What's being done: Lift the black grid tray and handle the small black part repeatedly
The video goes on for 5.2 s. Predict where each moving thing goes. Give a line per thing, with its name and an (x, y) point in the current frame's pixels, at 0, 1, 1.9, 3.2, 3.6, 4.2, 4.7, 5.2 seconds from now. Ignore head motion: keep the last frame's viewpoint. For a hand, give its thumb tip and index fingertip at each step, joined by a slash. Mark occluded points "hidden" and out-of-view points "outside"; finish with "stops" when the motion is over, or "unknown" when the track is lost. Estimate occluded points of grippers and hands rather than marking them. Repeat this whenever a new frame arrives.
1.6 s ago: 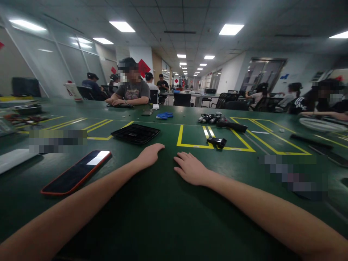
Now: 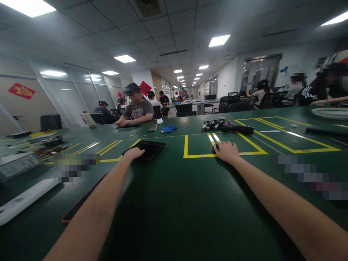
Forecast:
black grid tray: (146, 150) (191, 158) (191, 159) (191, 160) (162, 142) (149, 148) stops
small black part: (217, 147) hidden hidden hidden (210, 143) (223, 147) (223, 147) (217, 145)
left hand: (146, 148)/(143, 151) (183, 161)/(182, 158) (178, 162)/(179, 162) (184, 165)/(181, 158) (161, 147)/(155, 150) (171, 153)/(176, 148) (190, 162)/(193, 157) (214, 200)/(222, 187)
right hand: (214, 148)/(218, 146) (189, 166)/(184, 165) (190, 166)/(185, 166) (190, 167)/(183, 165) (207, 147)/(210, 135) (193, 158)/(196, 149) (186, 166)/(188, 161) (216, 147)/(219, 143)

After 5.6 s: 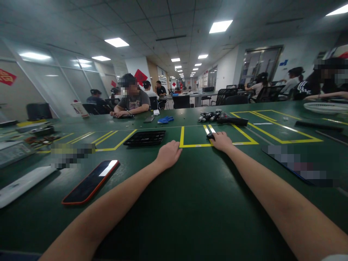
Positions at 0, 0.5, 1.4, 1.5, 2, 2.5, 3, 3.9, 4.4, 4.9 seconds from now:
black grid tray: (145, 138) (145, 138) (148, 139) (152, 140) (178, 140) (183, 146) stops
small black part: (211, 136) (211, 137) (204, 138) (197, 140) (188, 142) hidden hidden hidden hidden hidden
left hand: (184, 153)/(182, 149) (174, 148)/(171, 149) (153, 139)/(145, 143) (154, 140)/(147, 144) (174, 142)/(174, 142) (178, 149)/(176, 146) (173, 145)/(171, 147) (175, 145)/(171, 149) (175, 146)/(172, 147) (177, 148)/(174, 145)
right hand: (211, 139)/(212, 136) (211, 139)/(212, 136) (203, 140)/(204, 136) (196, 143)/(197, 138) (183, 149)/(180, 140) (181, 152)/(175, 144) (180, 152)/(173, 144) (182, 152)/(175, 148) (182, 152)/(175, 145) (182, 152)/(176, 149)

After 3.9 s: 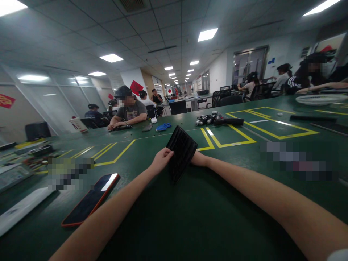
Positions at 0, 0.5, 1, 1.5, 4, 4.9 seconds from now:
black grid tray: (181, 152) (181, 152) (181, 152) (157, 146) (148, 153) (148, 153)
small black part: hidden hidden hidden (196, 139) (210, 139) (210, 140)
left hand: (174, 152)/(171, 156) (174, 153)/(172, 154) (176, 155)/(173, 152) (155, 147)/(149, 150) (193, 214)/(199, 205) (150, 145)/(152, 145)
right hand: (182, 158)/(174, 154) (181, 158)/(174, 152) (182, 158)/(175, 155) (196, 144)/(194, 134) (209, 138)/(214, 137) (210, 139)/(215, 138)

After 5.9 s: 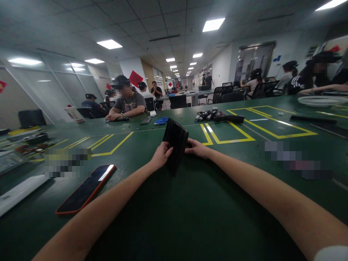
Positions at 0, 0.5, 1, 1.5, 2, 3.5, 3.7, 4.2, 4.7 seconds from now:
black grid tray: (175, 144) (180, 149) (179, 149) (180, 149) (180, 149) (180, 149) (180, 150) (167, 141) (139, 143)
small black part: (189, 145) hidden hidden hidden hidden hidden hidden (190, 139) (204, 136)
left hand: (172, 148)/(171, 146) (174, 151)/(172, 148) (158, 149)/(155, 153) (168, 154)/(170, 152) (168, 155)/(173, 152) (169, 146)/(168, 147) (168, 148)/(167, 148) (162, 146)/(157, 145) (140, 139)/(139, 140)
right hand: (182, 152)/(179, 144) (179, 157)/(174, 152) (180, 157)/(175, 152) (181, 157)/(177, 156) (181, 157)/(175, 154) (180, 156)/(173, 149) (180, 156)/(175, 153) (188, 145)/(184, 136) (201, 138)/(202, 132)

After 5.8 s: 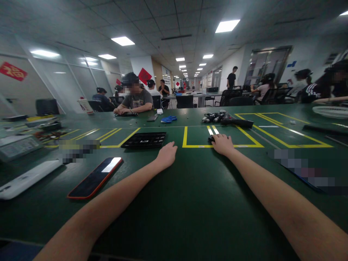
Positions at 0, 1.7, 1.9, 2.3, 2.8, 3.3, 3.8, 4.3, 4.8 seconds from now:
black grid tray: (145, 140) (187, 148) (185, 149) (185, 148) (186, 149) (186, 148) (186, 148) (185, 147) (177, 143)
right hand: (212, 142)/(212, 137) (185, 156)/(180, 153) (186, 156)/(180, 152) (185, 156)/(179, 150) (185, 155)/(179, 153) (186, 156)/(180, 155) (185, 156)/(180, 154) (186, 156)/(179, 151) (189, 151)/(185, 144)

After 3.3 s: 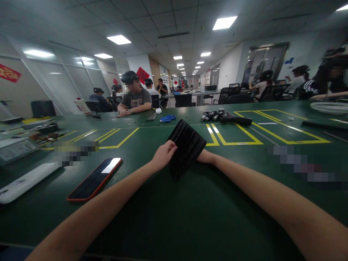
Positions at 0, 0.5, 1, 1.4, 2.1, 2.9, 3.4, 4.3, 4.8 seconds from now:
black grid tray: (186, 147) (186, 147) (184, 146) (177, 142) (138, 140) (138, 140) (138, 140) (146, 140) (180, 146)
small black part: hidden hidden hidden hidden (219, 139) (212, 137) (211, 137) (206, 139) hidden
left hand: (176, 148)/(175, 149) (176, 146)/(173, 152) (171, 146)/(169, 147) (170, 146)/(165, 144) (156, 141)/(162, 136) (193, 171)/(193, 164) (170, 157)/(170, 158) (147, 142)/(140, 144) (175, 151)/(173, 148)
right hand: (185, 155)/(180, 154) (185, 155)/(180, 153) (186, 154)/(179, 150) (189, 149)/(184, 143) (194, 144)/(195, 136) (214, 140)/(216, 135) (213, 140)/(215, 135) (206, 141)/(208, 137) (183, 154)/(178, 148)

